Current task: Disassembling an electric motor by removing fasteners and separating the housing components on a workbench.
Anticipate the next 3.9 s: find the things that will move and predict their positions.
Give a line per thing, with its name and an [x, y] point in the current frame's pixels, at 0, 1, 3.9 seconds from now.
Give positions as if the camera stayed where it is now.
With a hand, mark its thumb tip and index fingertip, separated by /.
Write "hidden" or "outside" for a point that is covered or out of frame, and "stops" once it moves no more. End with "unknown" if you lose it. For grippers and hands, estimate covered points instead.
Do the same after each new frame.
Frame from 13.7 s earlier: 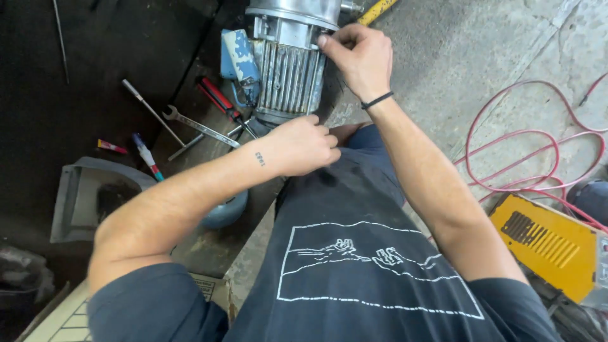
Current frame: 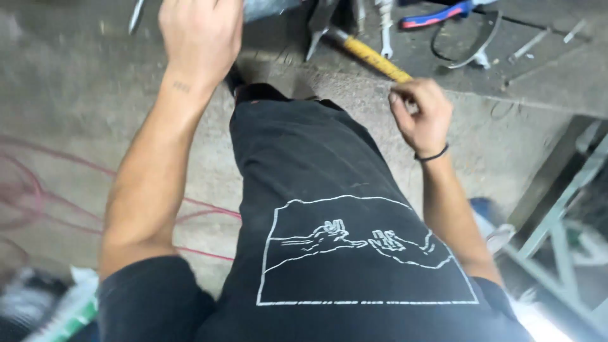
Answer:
electric motor with steel pump housing: [266, 8] outside outside
left hand: outside/[229, 8] outside outside
right hand: [393, 92]/[394, 94] [332, 31]/outside outside

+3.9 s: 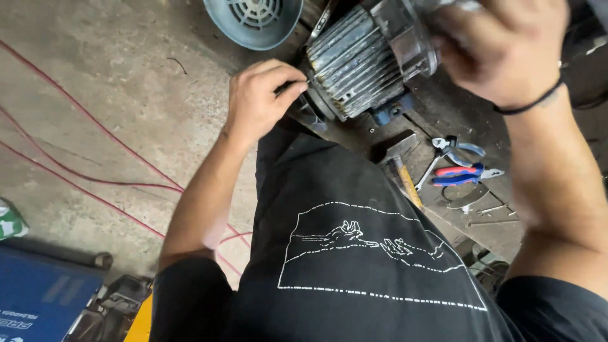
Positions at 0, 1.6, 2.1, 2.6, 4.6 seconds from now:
left hand: [305, 82]/[303, 79] [311, 80]/[309, 79] [311, 79]/[307, 79] [350, 55]/[343, 53] [358, 55]/[353, 47]

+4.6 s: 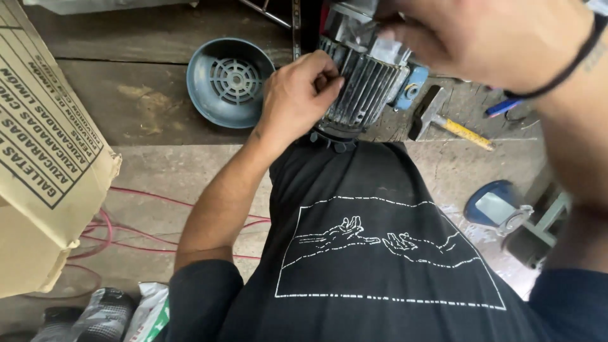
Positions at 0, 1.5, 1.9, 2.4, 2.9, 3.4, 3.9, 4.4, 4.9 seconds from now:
electric motor with steel pump housing: [366, 62] [357, 85] [364, 60] [370, 48] [350, 63] [348, 67] [351, 68] [352, 86] [351, 71]
small silver combination wrench: hidden hidden [374, 56] [338, 82] [343, 52] [351, 13] [325, 109] hidden hidden
left hand: [339, 81]/[330, 80] [337, 84]/[327, 81] [336, 86]/[325, 90] [330, 88]/[331, 63] [251, 33]/[249, 30] [323, 113]/[321, 91] [311, 129]/[306, 127] [313, 130]/[305, 135] [311, 127]/[308, 124]

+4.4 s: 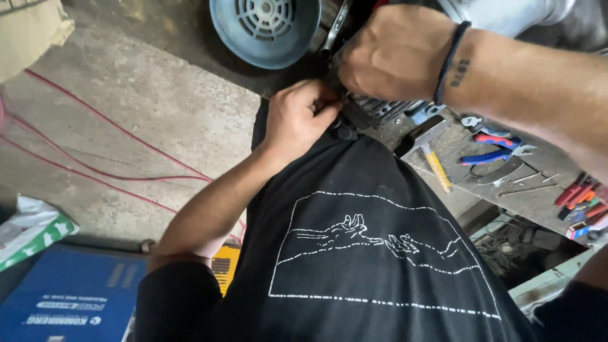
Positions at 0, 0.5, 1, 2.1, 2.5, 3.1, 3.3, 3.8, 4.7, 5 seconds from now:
electric motor with steel pump housing: [399, 76] [405, 60] [403, 60] [430, 55] [430, 55] [430, 55] [430, 55] [430, 55] [399, 43] [413, 41]
left hand: [335, 104]/[325, 105] [338, 99]/[338, 94] [335, 98]/[332, 100] [431, 15]/[424, 10] [423, 9]/[421, 6] outside outside outside outside outside
right hand: [355, 70]/[371, 71] [429, 51]/[433, 52] unknown

